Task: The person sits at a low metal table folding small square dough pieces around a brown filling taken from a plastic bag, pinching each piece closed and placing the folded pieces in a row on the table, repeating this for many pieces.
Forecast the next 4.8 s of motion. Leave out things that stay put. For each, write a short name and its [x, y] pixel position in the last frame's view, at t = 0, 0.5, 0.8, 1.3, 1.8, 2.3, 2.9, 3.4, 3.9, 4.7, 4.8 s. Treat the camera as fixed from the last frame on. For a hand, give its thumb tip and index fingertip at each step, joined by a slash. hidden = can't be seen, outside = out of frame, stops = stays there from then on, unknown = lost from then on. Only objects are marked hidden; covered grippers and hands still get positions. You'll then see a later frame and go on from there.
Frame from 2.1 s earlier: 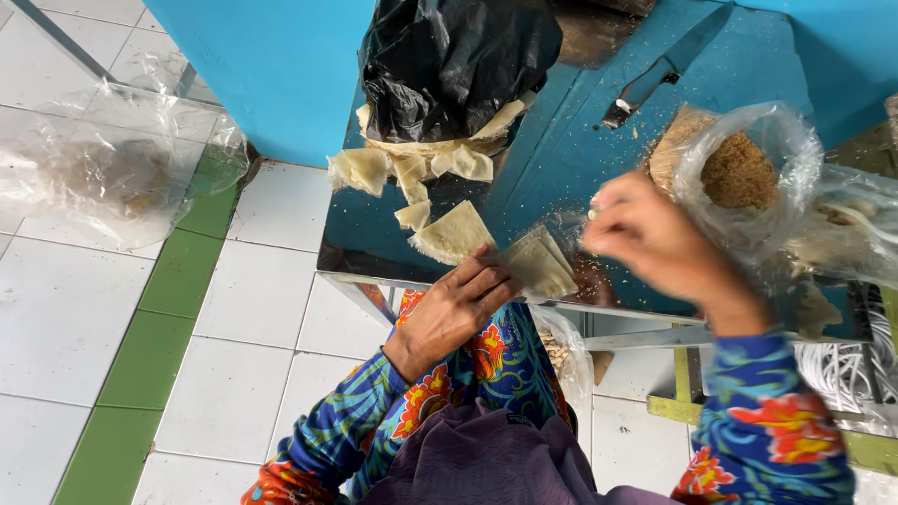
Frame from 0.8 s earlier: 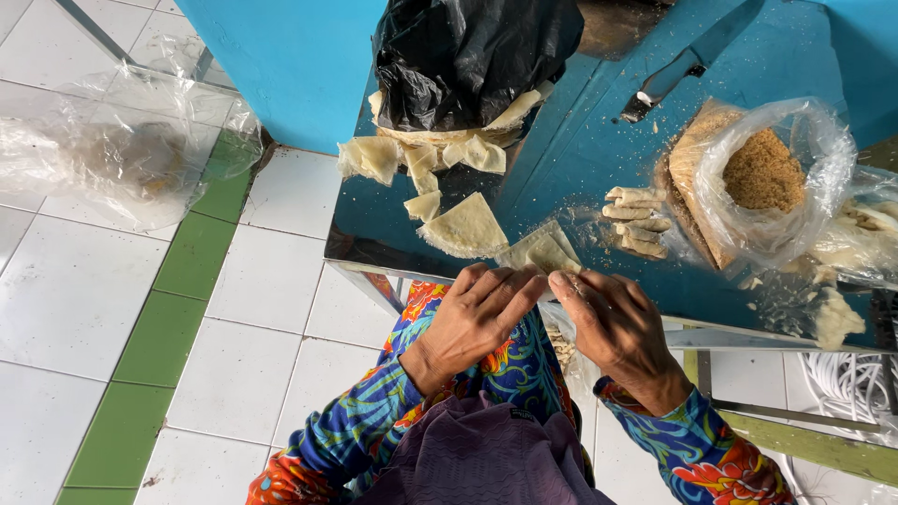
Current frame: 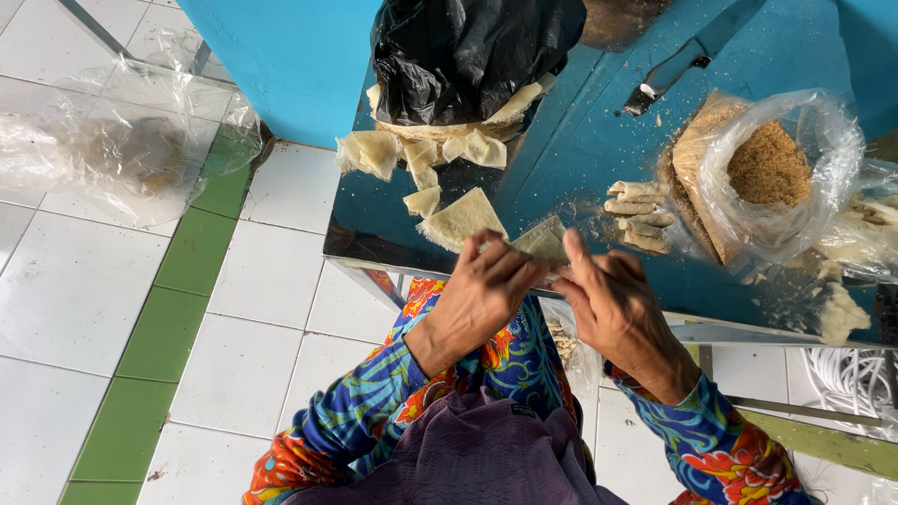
thin pale dough wrapper: [543, 245] [543, 242] [550, 264] [551, 264] [551, 256] hidden hidden hidden hidden hidden hidden
left hand: [528, 283]/[537, 260] [533, 282]/[539, 263] [533, 252]/[533, 253] [523, 263]/[527, 250] [528, 266]/[532, 245] [549, 257]/[534, 196] [527, 263]/[520, 242] [507, 273]/[522, 252] [507, 267]/[518, 253] [519, 269]/[523, 257] [520, 268]/[524, 255]
right hand: [555, 285]/[574, 226] [565, 281]/[565, 226] [562, 259]/[556, 176] [576, 256]/[558, 206] [570, 256]/[561, 211] [572, 268]/[576, 189] [718, 229]/[748, 161] [730, 196]/[725, 154] [717, 177]/[727, 153] [594, 244]/[602, 190] [549, 248]/[557, 202]

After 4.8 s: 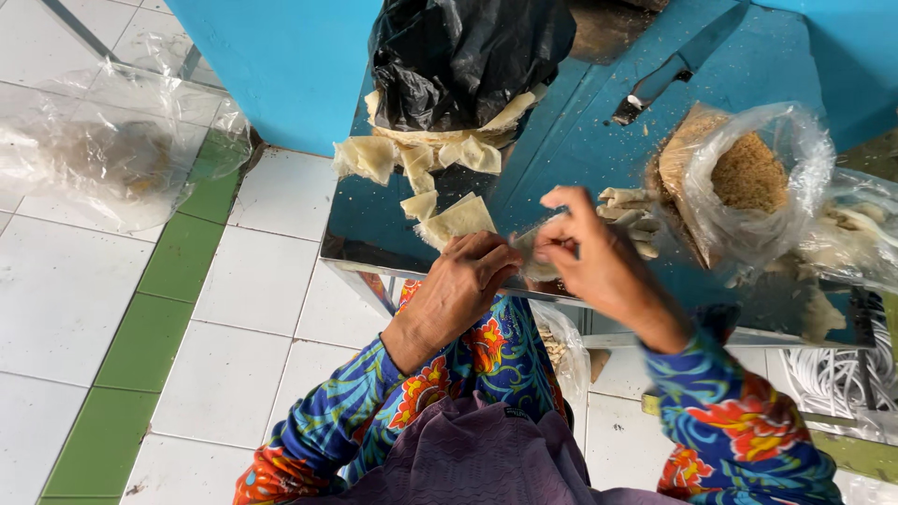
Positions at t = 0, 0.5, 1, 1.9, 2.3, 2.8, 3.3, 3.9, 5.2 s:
left hand: [513, 273]/[517, 260] [512, 277]/[521, 259] [524, 285]/[531, 258] [511, 284]/[538, 259] [512, 281]/[540, 258] [521, 279]/[536, 258] [519, 269]/[531, 249] [530, 243]/[526, 237] [513, 264]/[522, 251]
right hand: [541, 253]/[549, 208] [579, 267]/[591, 214] [577, 270]/[585, 213] [577, 272]/[577, 216] [582, 267]/[572, 217] [561, 284]/[561, 222] [553, 258]/[564, 183] [551, 246]/[559, 162] [551, 265]/[563, 217]

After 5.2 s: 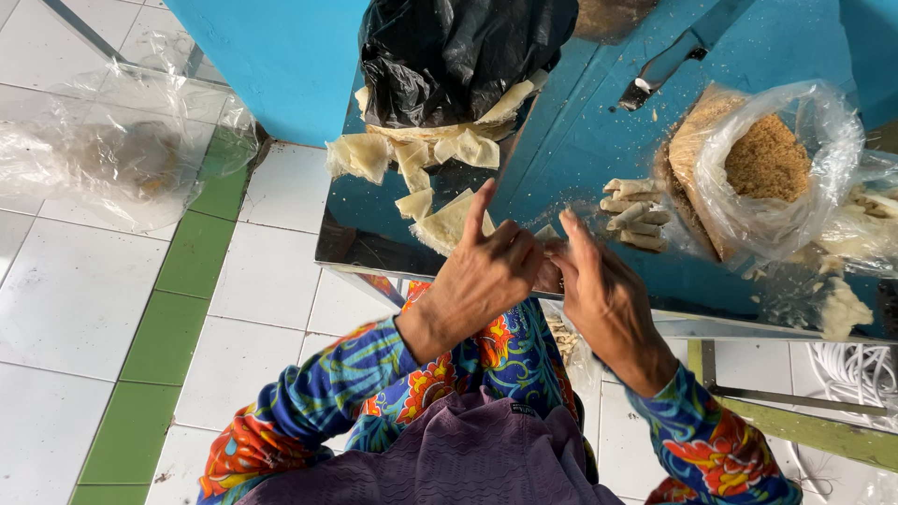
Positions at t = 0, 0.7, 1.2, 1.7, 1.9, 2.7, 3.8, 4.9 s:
thin pale dough wrapper: [549, 243] [538, 220] hidden hidden hidden hidden hidden hidden
thin pale dough wrapper: [449, 223] [449, 223] [461, 229] [441, 221] [515, 207] [551, 259] [542, 266] [537, 262]
left hand: [517, 259]/[526, 246] [455, 212]/[452, 191] [446, 212]/[442, 208] [424, 200]/[428, 171] [441, 207]/[439, 181] [513, 298]/[521, 269] [502, 299]/[515, 283] [489, 299]/[513, 277]
right hand: [556, 259]/[567, 210] [552, 230]/[565, 157] [492, 250]/[501, 182] [472, 217]/[497, 149] [538, 194]/[569, 133] [842, 329]/[853, 279] [649, 287]/[593, 264] [569, 295]/[526, 267]

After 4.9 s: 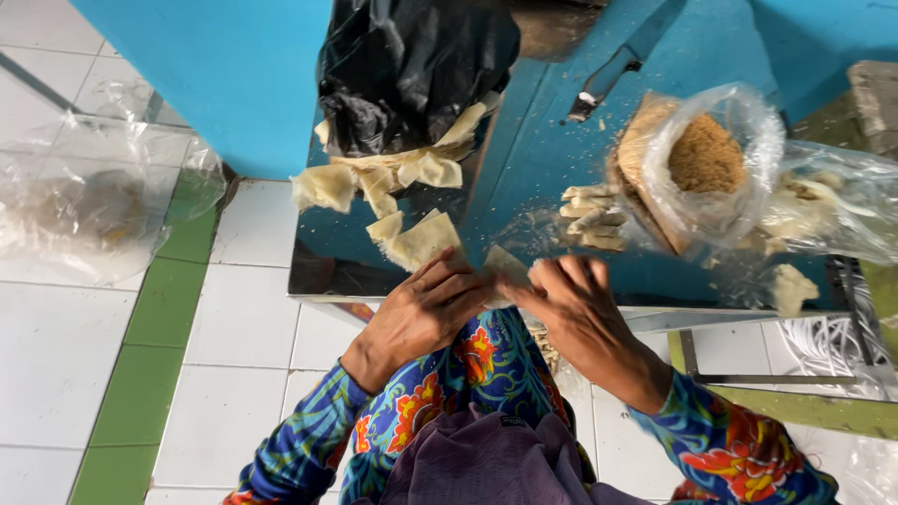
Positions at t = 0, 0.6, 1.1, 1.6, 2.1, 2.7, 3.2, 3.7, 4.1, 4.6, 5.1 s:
left hand: [468, 314]/[489, 290] [470, 308]/[479, 290] [478, 306]/[483, 290] [478, 306]/[487, 290] [481, 300]/[490, 288] [489, 298]/[490, 285] [500, 307]/[504, 282] [493, 304]/[506, 281] [491, 287]/[494, 270] [483, 264]/[489, 267] [480, 269]/[485, 255]
right hand: [545, 301]/[501, 278] [713, 160]/[689, 121] [687, 171]/[688, 134] [604, 223]/[612, 189] [539, 299]/[534, 258] [536, 287]/[524, 275] [540, 287]/[558, 238] [528, 299]/[537, 231] [528, 274]/[513, 211] [521, 266]/[502, 184] [523, 265]/[510, 209]

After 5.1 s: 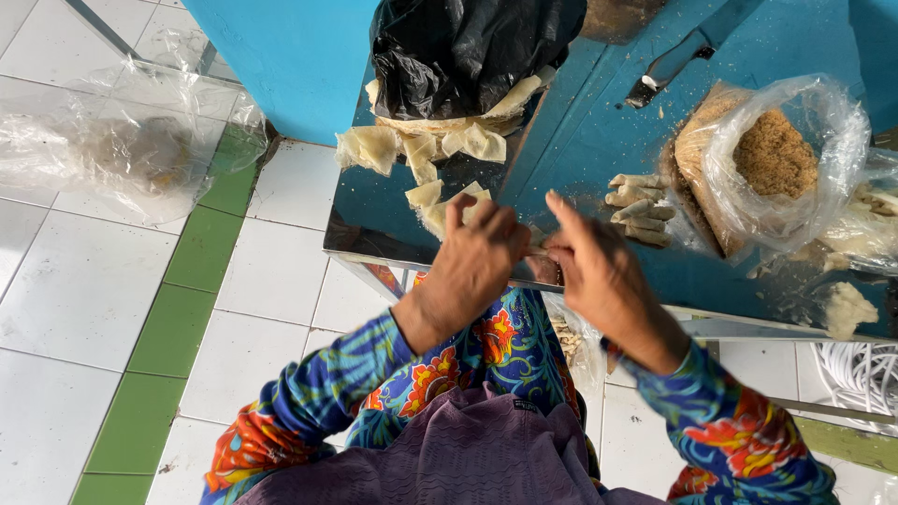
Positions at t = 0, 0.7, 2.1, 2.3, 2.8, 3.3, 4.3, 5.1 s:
thin pale dough wrapper: [452, 212] [452, 212] [508, 168] [569, 185] [559, 232] [558, 244] [552, 254] [549, 251]
left hand: [511, 250]/[518, 237] [512, 271]/[513, 251] [520, 188]/[505, 151] [554, 205]/[562, 169] [530, 265]/[546, 249] [518, 268]/[520, 252] [523, 294]/[533, 263] [524, 292]/[531, 267]
right hand: [555, 252]/[551, 192] [561, 254]/[554, 206] [546, 184]/[558, 121] [591, 175]/[601, 112] [656, 289]/[645, 245] [832, 335]/[811, 303] [597, 254]/[541, 220] [601, 256]/[558, 241]

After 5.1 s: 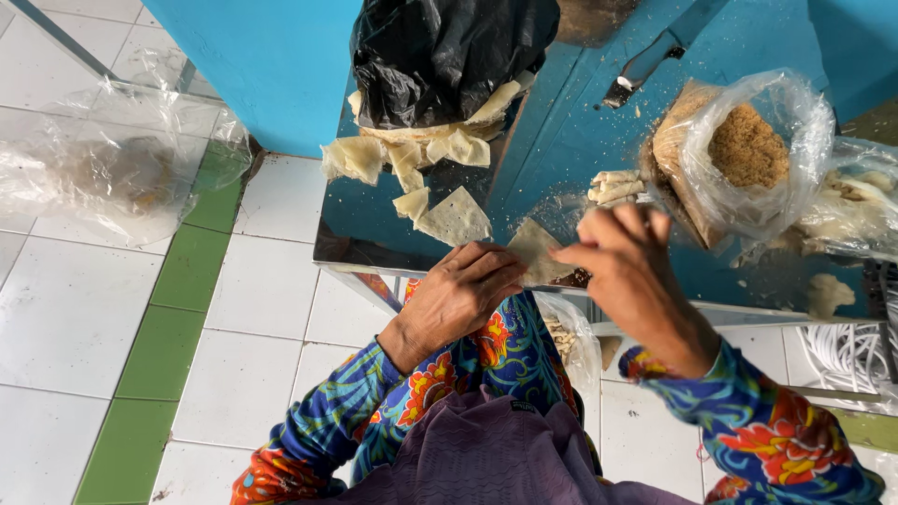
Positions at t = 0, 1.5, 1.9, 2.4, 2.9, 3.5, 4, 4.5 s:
thin pale dough wrapper: [537, 251] [536, 254] [538, 255] [517, 258] [535, 254] [532, 243] [531, 237] [533, 256]
left hand: [515, 293]/[521, 268] [508, 290]/[510, 273] [508, 294]/[517, 278] [514, 288]/[514, 273] [502, 299]/[515, 275] [523, 292]/[533, 264] [520, 265]/[522, 248] [524, 245]/[523, 244]
right hand: [588, 253]/[546, 241] [706, 161]/[710, 136] [742, 152]/[776, 113] [528, 258]/[524, 238] [580, 260]/[577, 223] [561, 269]/[560, 221] [541, 252]/[535, 192] [536, 257]/[529, 197]

